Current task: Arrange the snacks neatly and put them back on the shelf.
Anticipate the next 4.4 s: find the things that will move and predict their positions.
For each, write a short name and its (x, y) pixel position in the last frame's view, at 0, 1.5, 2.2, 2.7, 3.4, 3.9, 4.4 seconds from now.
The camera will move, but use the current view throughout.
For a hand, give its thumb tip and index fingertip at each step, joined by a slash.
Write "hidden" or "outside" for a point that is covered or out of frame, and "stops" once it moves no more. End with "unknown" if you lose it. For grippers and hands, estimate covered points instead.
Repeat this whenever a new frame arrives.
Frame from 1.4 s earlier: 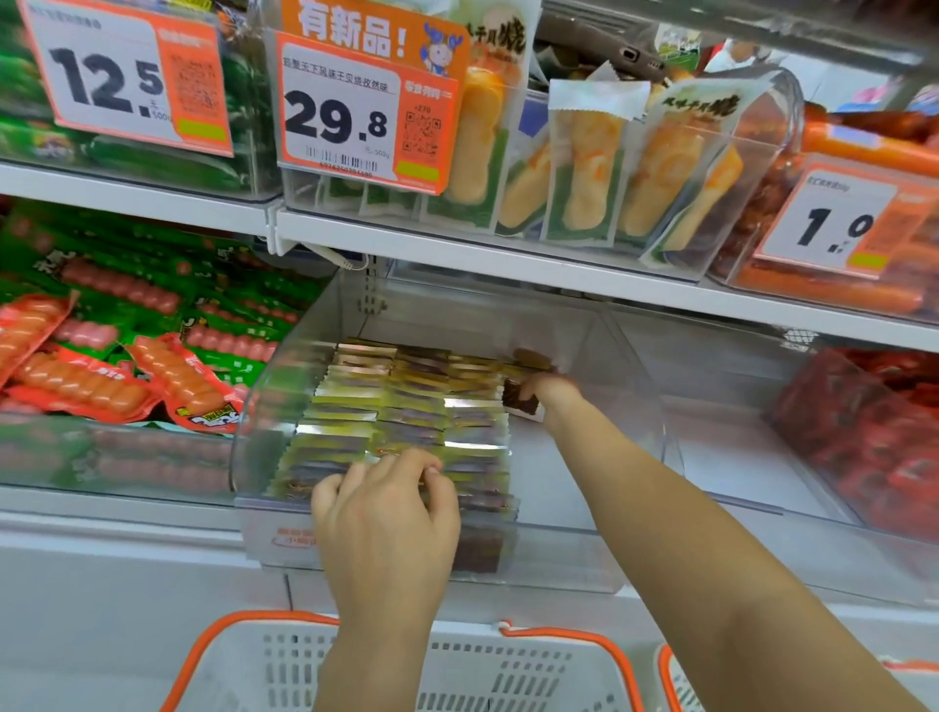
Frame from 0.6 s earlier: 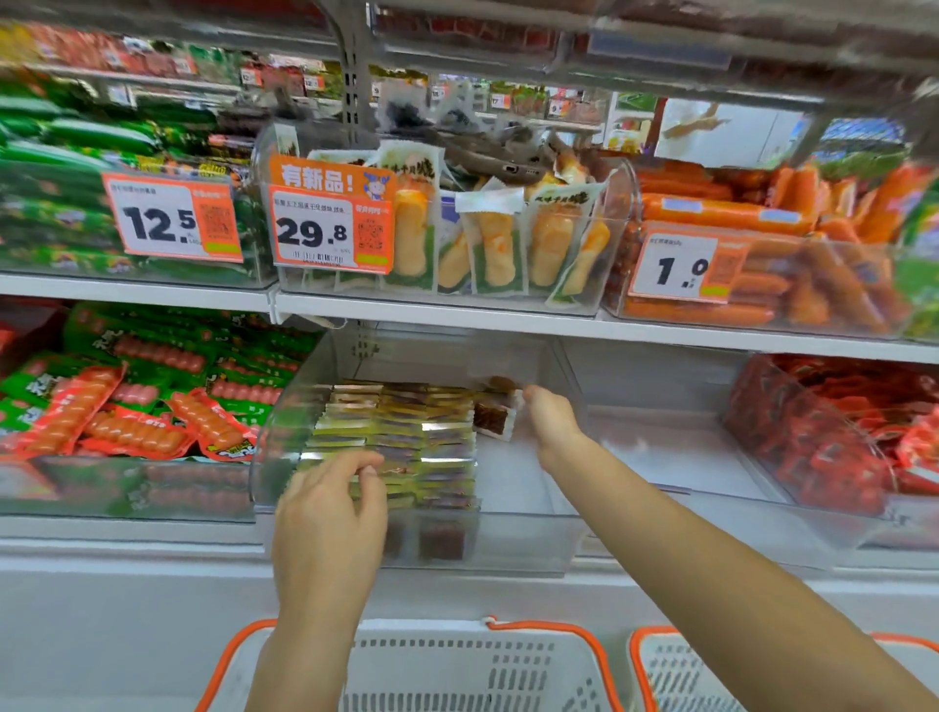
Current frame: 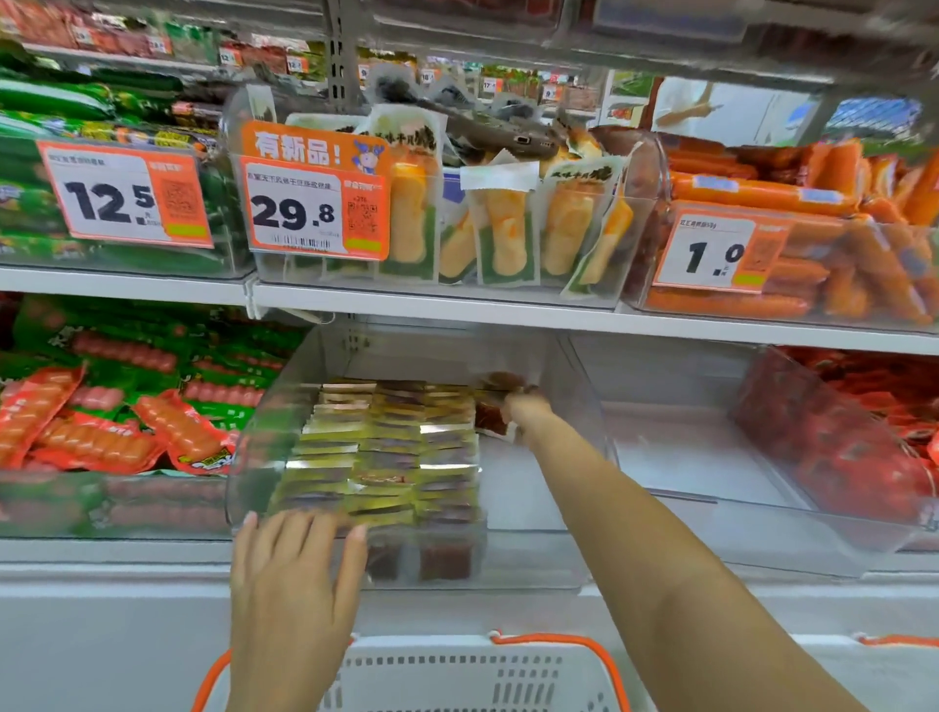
left hand: (351, 529)/(344, 539) (310, 652)/(324, 615) outside outside outside outside outside
right hand: (512, 409)/(514, 398) (490, 521)/(473, 479) outside outside outside outside outside

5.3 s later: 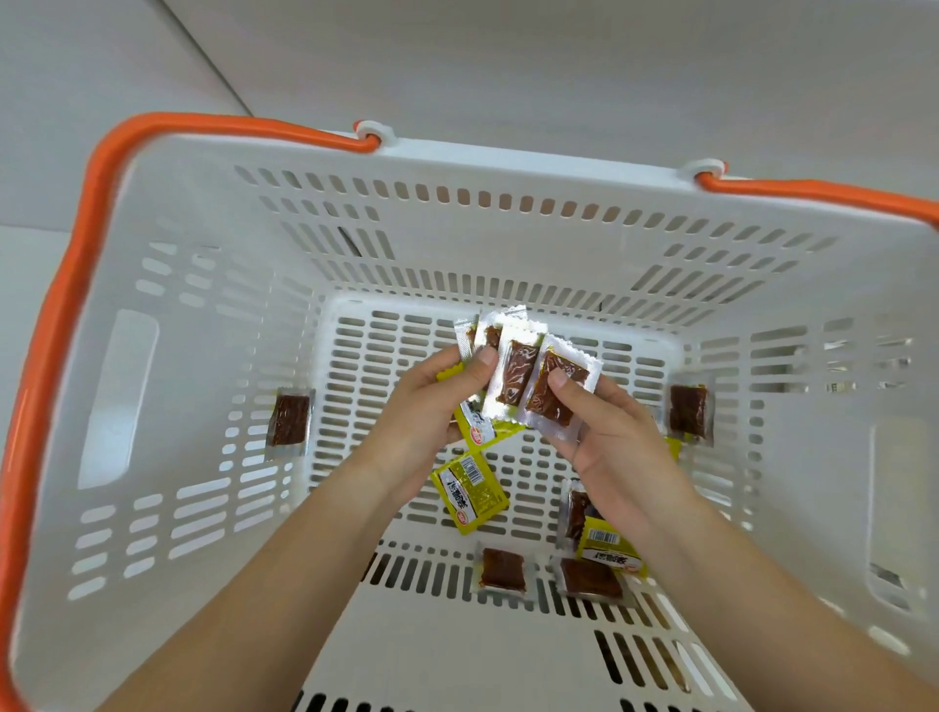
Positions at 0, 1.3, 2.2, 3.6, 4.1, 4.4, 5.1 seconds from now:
stack of brown and yellow snack packets: (525, 376) (533, 406) hidden outside outside outside outside
left hand: (498, 351)/(509, 353) (548, 417)/(547, 388) unknown
right hand: (550, 383)/(535, 366) (537, 373)/(540, 334) unknown

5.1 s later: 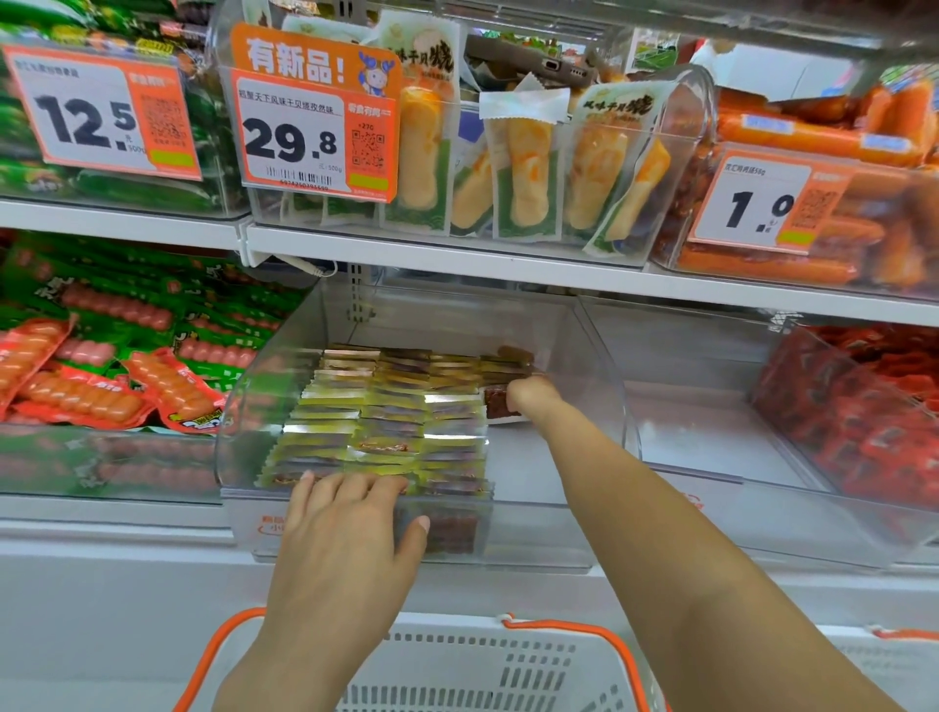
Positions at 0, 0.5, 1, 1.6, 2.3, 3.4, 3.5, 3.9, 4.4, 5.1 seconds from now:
left hand: (427, 489)/(413, 444) (458, 493)/(460, 460) outside outside outside outside outside outside outside outside
right hand: (517, 391)/(516, 394) (532, 459)/(507, 443) outside outside outside outside outside outside outside outside

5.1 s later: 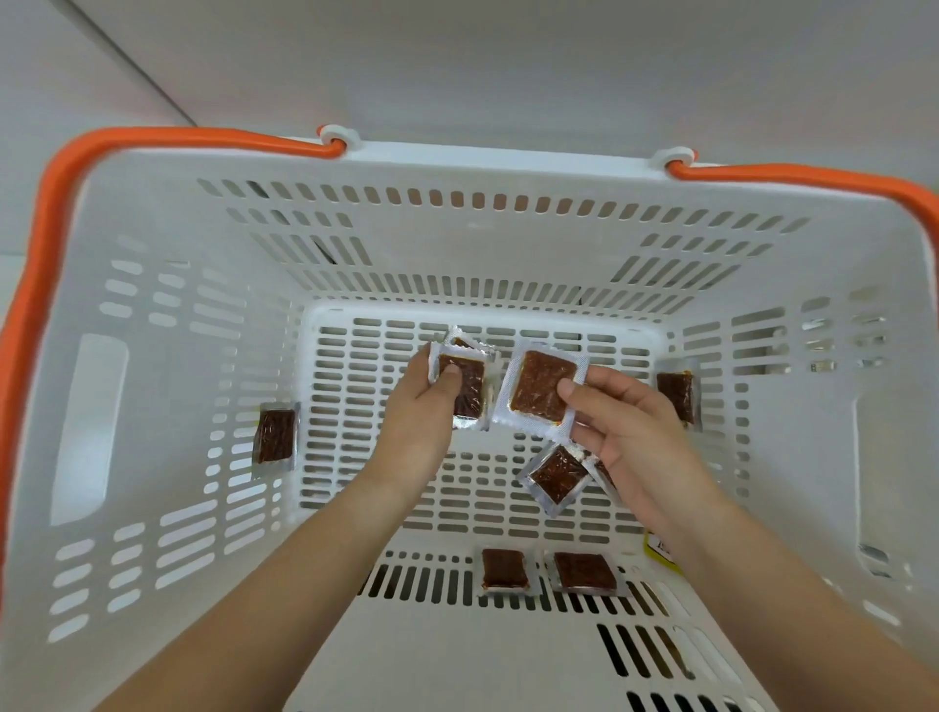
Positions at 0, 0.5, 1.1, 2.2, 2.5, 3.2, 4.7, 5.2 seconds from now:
stack of brown and yellow snack packets: (540, 388) (535, 421) (541, 406) hidden hidden hidden hidden hidden
brown snack packet: (274, 436) (274, 436) (430, 422) hidden hidden hidden hidden hidden
left hand: (454, 362)/(463, 337) (445, 406)/(453, 374) (441, 424)/(440, 368) unknown
right hand: (558, 391)/(553, 379) (533, 406)/(517, 407) (542, 389)/(535, 371) unknown

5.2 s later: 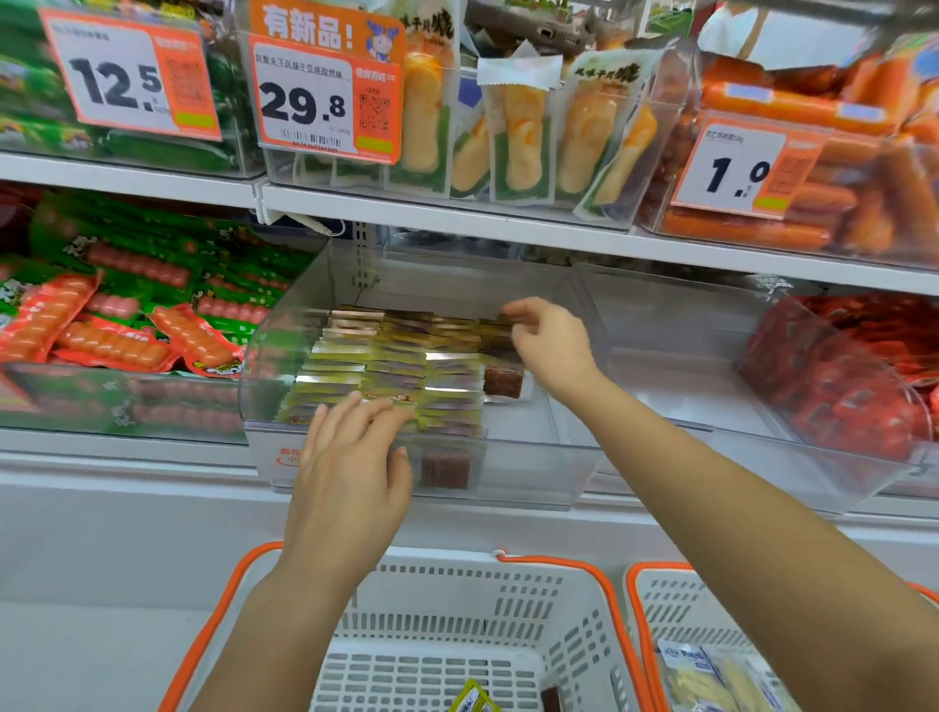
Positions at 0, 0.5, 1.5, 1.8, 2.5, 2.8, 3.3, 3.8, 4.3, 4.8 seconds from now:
left hand: (393, 447)/(411, 414) outside outside/(450, 695) outside/(422, 709) (423, 708)/(426, 702) (424, 711)/(428, 706) (429, 691)/(438, 694) outside (453, 711)/(447, 699) outside/(433, 689)
right hand: (523, 329)/(506, 308) outside outside outside/(473, 707) (496, 679)/(506, 666) (482, 707)/(508, 660) (465, 694)/(460, 687) outside (487, 706)/(484, 698) outside

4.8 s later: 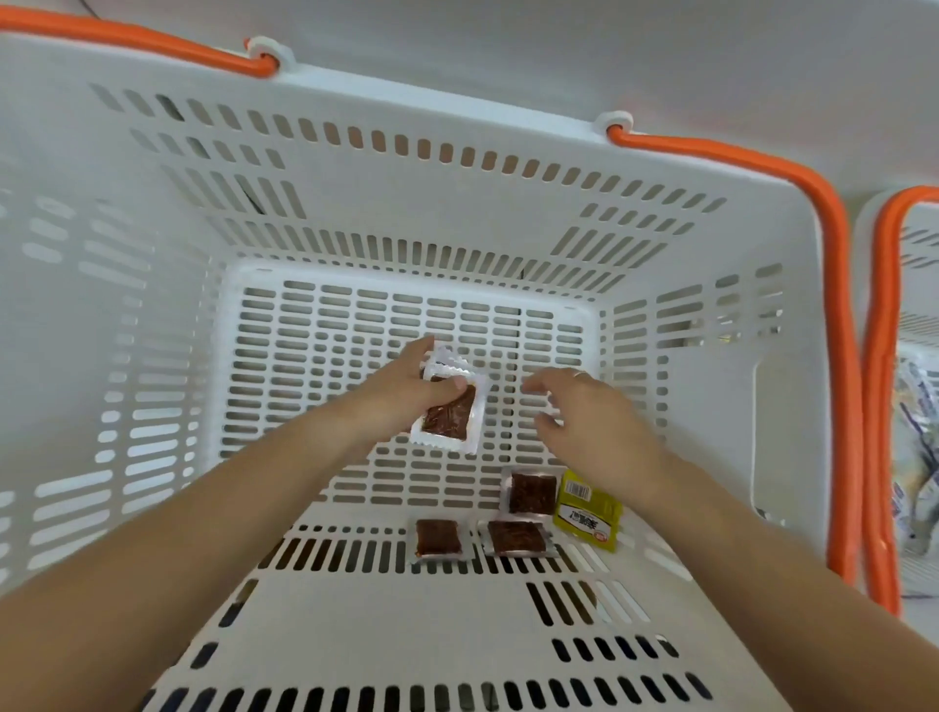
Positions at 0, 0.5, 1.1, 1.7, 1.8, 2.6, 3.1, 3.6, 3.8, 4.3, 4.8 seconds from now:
stack of brown and yellow snack packets: (450, 407) (425, 425) (537, 320) hidden hidden hidden hidden hidden hidden hidden hidden
brown snack packet: (437, 537) (437, 537) (437, 537) (437, 537) (437, 537) (437, 537) (437, 537) (437, 537) (437, 537) (439, 538) (418, 477)
brown snack packet: (516, 537) (516, 537) (516, 537) (516, 537) (516, 537) (516, 537) (516, 537) (516, 537) (516, 537) (516, 537) (482, 518)
left hand: (467, 376)/(445, 338) (443, 401)/(447, 394) (544, 134)/(632, 273) unknown
right hand: (539, 408)/(517, 379) (524, 477)/(518, 451) (686, 391)/(697, 376) unknown

